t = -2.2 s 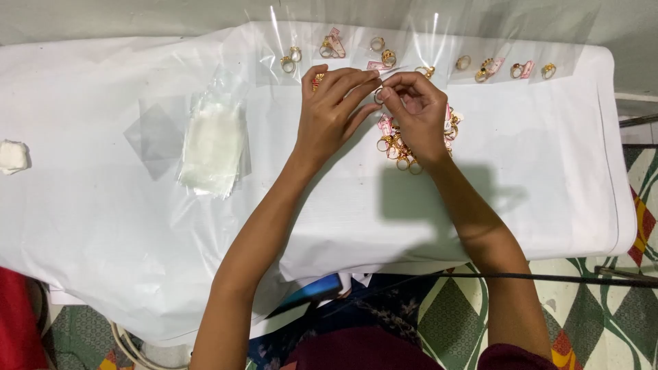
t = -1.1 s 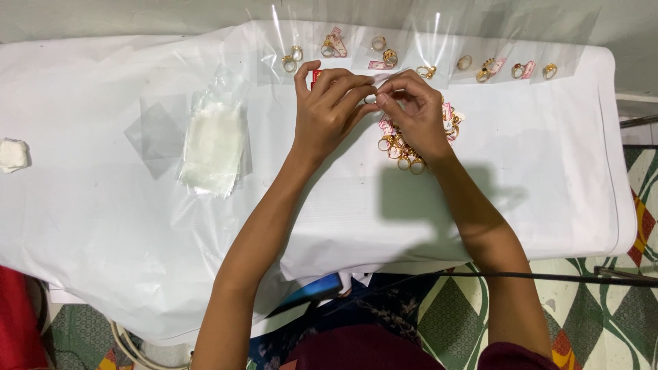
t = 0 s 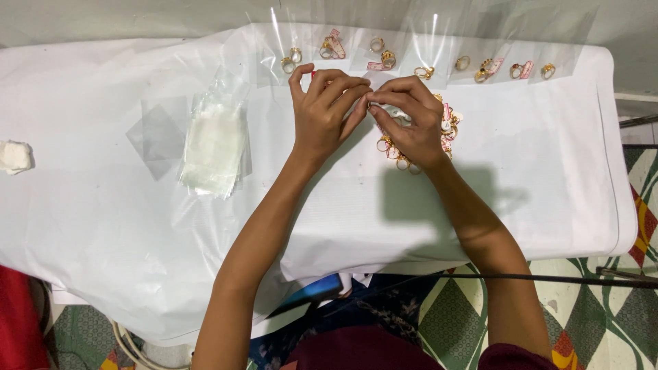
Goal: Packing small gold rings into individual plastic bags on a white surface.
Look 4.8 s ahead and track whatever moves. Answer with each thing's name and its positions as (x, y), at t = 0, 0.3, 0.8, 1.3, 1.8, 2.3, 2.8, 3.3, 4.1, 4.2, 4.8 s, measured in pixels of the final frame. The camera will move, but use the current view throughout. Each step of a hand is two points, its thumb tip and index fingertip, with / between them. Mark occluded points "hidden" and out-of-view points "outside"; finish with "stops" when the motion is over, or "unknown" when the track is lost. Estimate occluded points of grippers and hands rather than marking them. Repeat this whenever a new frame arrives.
gold ring with white tag: (371, 103) (371, 106) (386, 91) (384, 97) (378, 104) (369, 84) (375, 97) (389, 86) (376, 96) stops
left hand: (369, 95)/(370, 88) (371, 101)/(374, 96) (377, 103)/(371, 90) (379, 106)/(375, 88) (376, 104)/(380, 93) (365, 88)/(363, 85) (375, 103)/(372, 98) (363, 94)/(362, 83) (379, 109)/(375, 88) (379, 110)/(376, 91) (378, 104)/(371, 87)
right hand: (371, 110)/(370, 97) (374, 107)/(372, 101) (391, 89)/(394, 82) (385, 96)/(386, 84) (378, 103)/(377, 102) (378, 101)/(381, 81) (381, 100)/(383, 90) (392, 90)/(397, 81) (378, 101)/(391, 66) (377, 102)/(392, 66) (385, 95)/(400, 63)

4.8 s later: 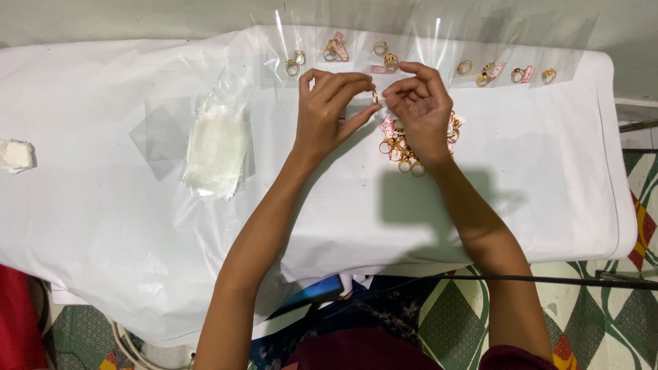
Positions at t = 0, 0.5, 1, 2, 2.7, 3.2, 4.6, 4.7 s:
gold ring with white tag: (374, 96) (374, 99) (394, 95) (404, 85) (388, 92) (385, 96) (382, 99) (388, 93)
small clear plastic bag: hidden (383, 79) (378, 72) (363, 117) (359, 119) (362, 121) stops
left hand: (381, 106)/(374, 89) (377, 105)/(377, 90) (358, 93)/(366, 85) (367, 103)/(354, 72) (368, 104)/(358, 74) (370, 106)/(372, 92) stops
right hand: (387, 97)/(403, 65) (381, 104)/(387, 89) (395, 93)/(393, 89) (405, 83)/(413, 74) (391, 94)/(395, 87) (390, 97)/(393, 90) (392, 97)/(386, 92) (396, 90)/(389, 85)

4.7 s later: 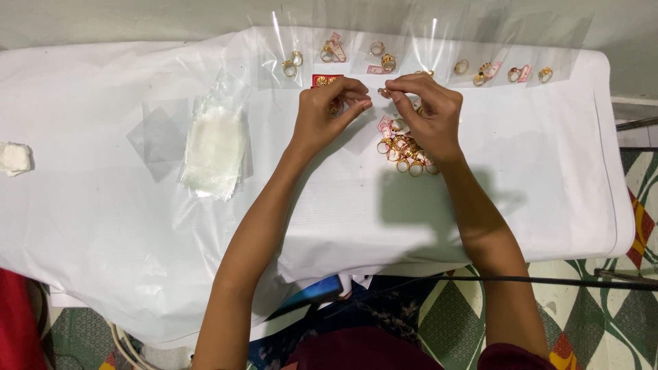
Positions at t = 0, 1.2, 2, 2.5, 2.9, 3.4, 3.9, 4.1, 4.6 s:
gold ring with white tag: (385, 92) (386, 93) (380, 102) (376, 104) (375, 103) (375, 103) (373, 101) (373, 100) (369, 104)
small clear plastic bag: (360, 123) (362, 137) (362, 133) (361, 131) (361, 128) (360, 126) (360, 120) (360, 119) (365, 111)
right hand: (393, 90)/(386, 84) (390, 96)/(408, 59) (384, 101)/(399, 75) (387, 106)/(386, 94) (388, 105)/(386, 94) (387, 104)/(384, 97) (391, 99)/(381, 91) (391, 95)/(388, 85) (381, 103)/(381, 95)

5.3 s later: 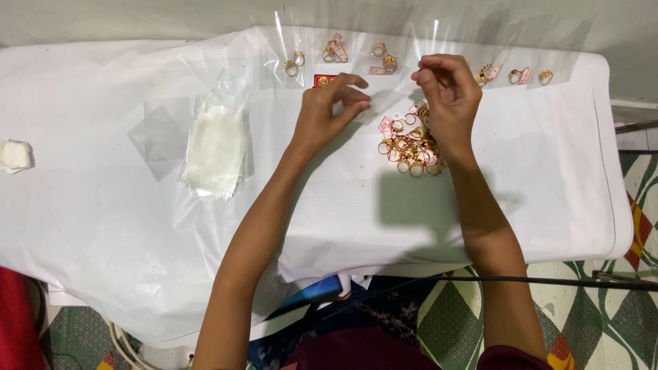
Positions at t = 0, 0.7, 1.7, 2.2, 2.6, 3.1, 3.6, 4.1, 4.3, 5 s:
gold ring with white tag: (411, 85) (445, 69) (431, 93) (431, 90) (432, 87) stops
small clear plastic bag: (393, 94) (461, 57) (438, 75) (436, 62) stops
gold ring with pink tag: (397, 125) (397, 125) (397, 125) (397, 125) (397, 125) (397, 125) (396, 125) (400, 109) (404, 103) (387, 95)
small clear plastic bag: hidden hidden hidden hidden hidden (214, 136) (218, 129) (238, 61) (251, 43) (335, 75)
left hand: (367, 107)/(363, 84) (369, 110)/(367, 95) (369, 111)/(367, 100) (370, 110)/(367, 100) (331, 78)/(327, 68) (249, 99)/(234, 68) (245, 91)/(251, 84) (224, 50)/(232, 36) (240, 47)/(220, 26) (367, 96)/(362, 73)
right hand: (419, 73)/(424, 60) (482, 46)/(480, 42) (448, 78)/(445, 67) (427, 84)/(426, 65) (428, 85)/(426, 75) (419, 114)/(417, 103) (403, 134)/(398, 125) (405, 110)/(405, 109) (405, 102)/(405, 104) (394, 103)/(384, 101)

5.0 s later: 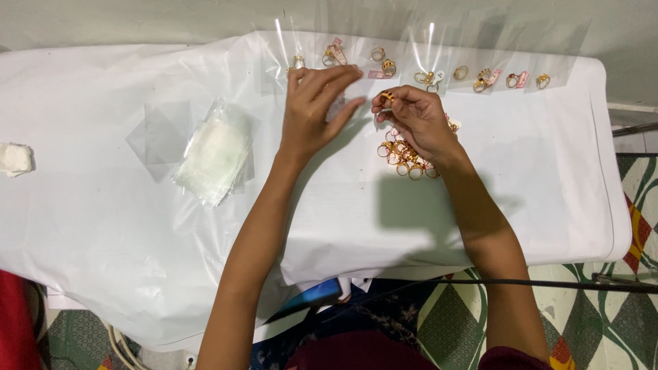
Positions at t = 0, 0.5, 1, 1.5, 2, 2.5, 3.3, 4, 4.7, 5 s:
gold ring with pink tag: (387, 99) (383, 101) (374, 96) (376, 102) (376, 110) (378, 115) (376, 105) (377, 99) (384, 95) (398, 84)
left hand: (366, 98)/(361, 76) (382, 115)/(386, 98) (376, 108)/(376, 86) (382, 115)/(376, 92) (381, 119)/(380, 101) (384, 123)/(383, 107) (380, 115)/(377, 94) (368, 97)/(373, 92) (373, 108)/(375, 101) (370, 101)/(369, 101)
right hand: (393, 105)/(384, 103) (390, 101)/(390, 112) (388, 98)/(381, 101) (381, 105)/(383, 96) (377, 110)/(377, 100) (377, 114)/(379, 109) (380, 110)/(383, 97) (380, 106)/(385, 92) (388, 99)/(392, 89) (400, 91)/(407, 78)

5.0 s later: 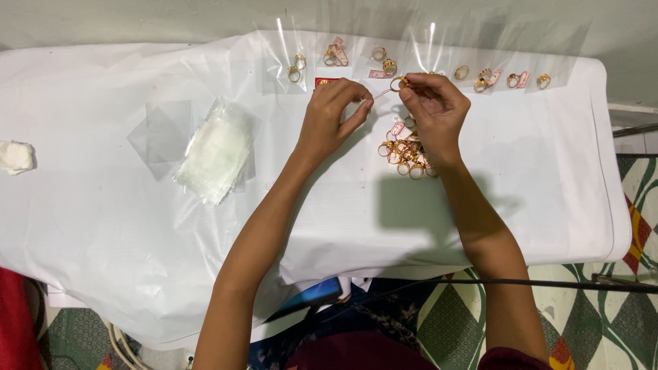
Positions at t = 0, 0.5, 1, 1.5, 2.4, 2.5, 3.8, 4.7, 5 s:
gold ring with pink tag: (399, 83) (410, 78) (409, 77) (395, 85) (379, 100) (378, 102) (365, 85) (370, 92) (374, 95)
small clear plastic bag: hidden (357, 111) (357, 112) (360, 117) (360, 123) (360, 123) (342, 102) (345, 105) (349, 107)
left hand: (371, 101)/(370, 100) (372, 114)/(366, 107) (368, 104)/(366, 92) (369, 105)/(359, 67) (373, 110)/(368, 80) (374, 112)/(370, 83) (362, 92)/(357, 82) (366, 99)/(365, 89) (367, 102)/(365, 93)
right hand: (401, 90)/(408, 77) (412, 86)/(422, 72) (412, 85)/(421, 71) (398, 95)/(403, 79) (387, 101)/(386, 98) (386, 102)/(384, 99) (400, 88)/(394, 77) (396, 89)/(402, 83) (394, 91)/(399, 85)

